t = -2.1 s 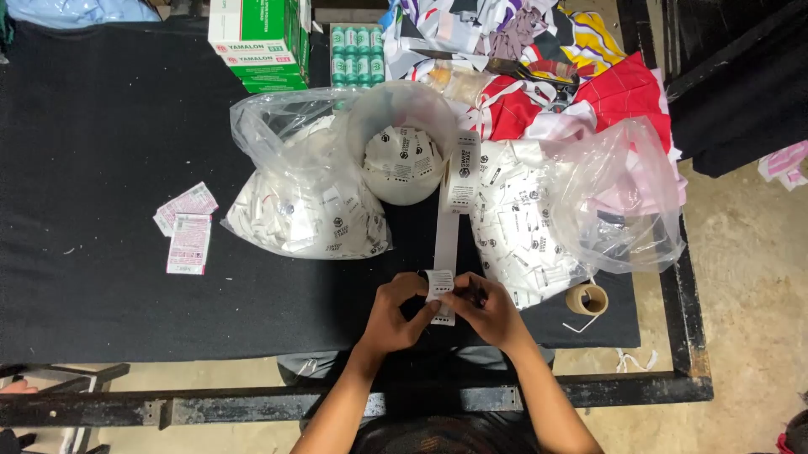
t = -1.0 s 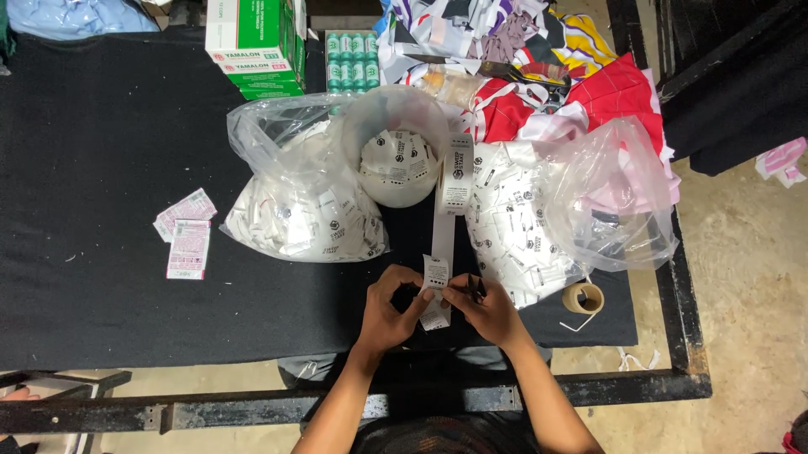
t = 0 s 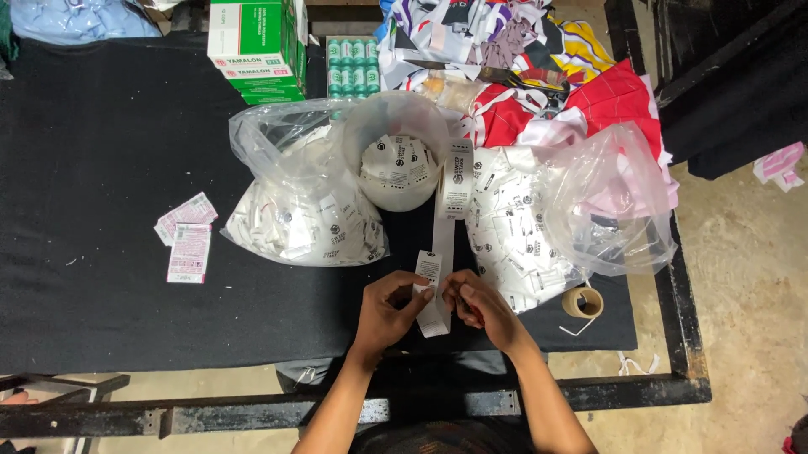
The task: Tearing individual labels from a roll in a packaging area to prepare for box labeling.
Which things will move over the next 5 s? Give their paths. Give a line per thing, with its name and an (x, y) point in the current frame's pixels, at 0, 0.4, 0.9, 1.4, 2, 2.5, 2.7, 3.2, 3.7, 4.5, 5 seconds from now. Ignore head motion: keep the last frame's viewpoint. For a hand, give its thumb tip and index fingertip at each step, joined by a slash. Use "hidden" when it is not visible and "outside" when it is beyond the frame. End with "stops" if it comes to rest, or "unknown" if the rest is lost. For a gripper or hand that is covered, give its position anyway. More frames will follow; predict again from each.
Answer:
red and black thread snips: (468, 306) (457, 296) (454, 296) stops
right hand: (459, 283)/(441, 290) (451, 300)/(441, 298) stops

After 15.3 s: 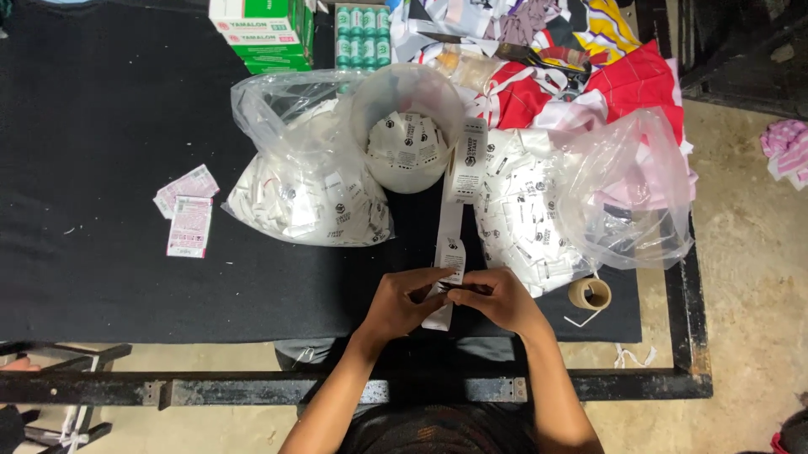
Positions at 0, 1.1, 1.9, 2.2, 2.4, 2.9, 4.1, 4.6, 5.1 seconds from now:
red and black thread snips: (460, 288) (465, 289) (498, 311) (487, 282) (489, 277) (497, 234) hidden (477, 249) (493, 275)
small stack of cut white labels: hidden hidden hidden (446, 271) (449, 273) (455, 224) (400, 128) hidden hidden
left hand: (454, 298)/(457, 269) (448, 301)/(454, 275) (443, 293)/(449, 272) (440, 279)/(445, 268) (446, 293)/(453, 283) (434, 294)/(451, 284) (431, 292)/(455, 287) (436, 275)/(441, 266) (452, 291)/(440, 243)
right hand: (450, 290)/(452, 304) (453, 295)/(446, 287) (476, 283)/(462, 275) (463, 278)/(457, 285) (456, 276)/(450, 279) (457, 232)/(466, 246) (421, 111)/(416, 126) (450, 239)/(451, 254) (457, 273)/(453, 274)

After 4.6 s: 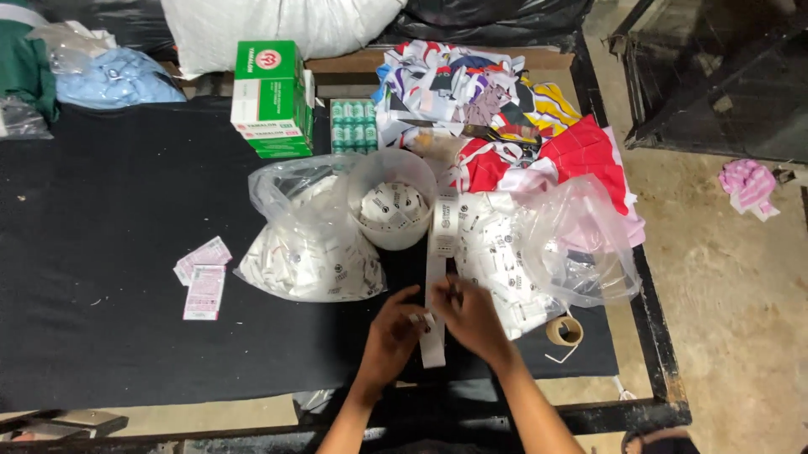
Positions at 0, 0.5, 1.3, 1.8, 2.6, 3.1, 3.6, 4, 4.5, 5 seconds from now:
white printed label strip: (434, 309) (439, 305) (437, 303) (434, 300) (431, 298) stops
red and black thread snips: (456, 298) (473, 321) (469, 316) (465, 317) (465, 319) (471, 312) (469, 319) (466, 319) (466, 319) (473, 336)
left hand: (423, 323)/(427, 314) (437, 336)/(425, 294) (434, 331)/(428, 307) (428, 319)/(430, 323) (428, 323)/(419, 301) (436, 335)/(431, 308) (430, 327)/(423, 310) (431, 325)/(427, 315) (429, 323)/(433, 318) (427, 326)/(427, 326)
right hand: (433, 290)/(435, 304) (442, 321)/(439, 322) (440, 317)/(438, 315) (437, 318)/(449, 324) (436, 321)/(436, 309) (443, 312)/(443, 305) (438, 322)/(442, 313) (437, 322)/(437, 314) (440, 321)/(435, 315) (466, 303)/(452, 309)

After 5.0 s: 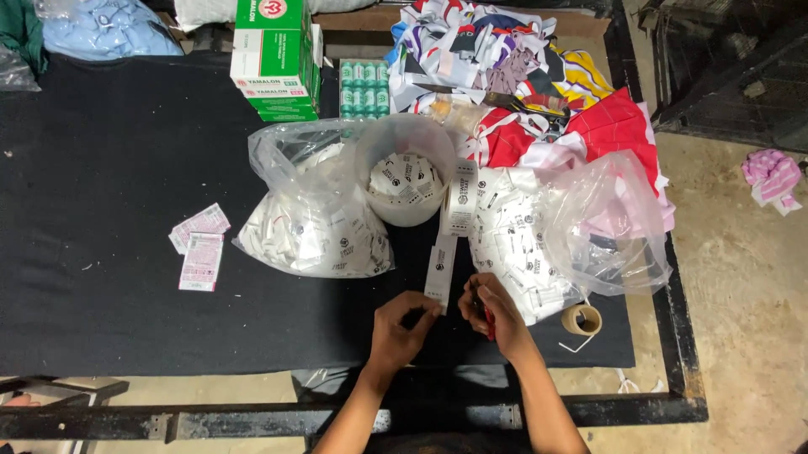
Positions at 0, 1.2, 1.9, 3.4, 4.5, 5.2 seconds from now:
red and black thread snips: (486, 317) (467, 310) stops
right hand: (480, 282)/(464, 287) (459, 317)/(452, 315) stops

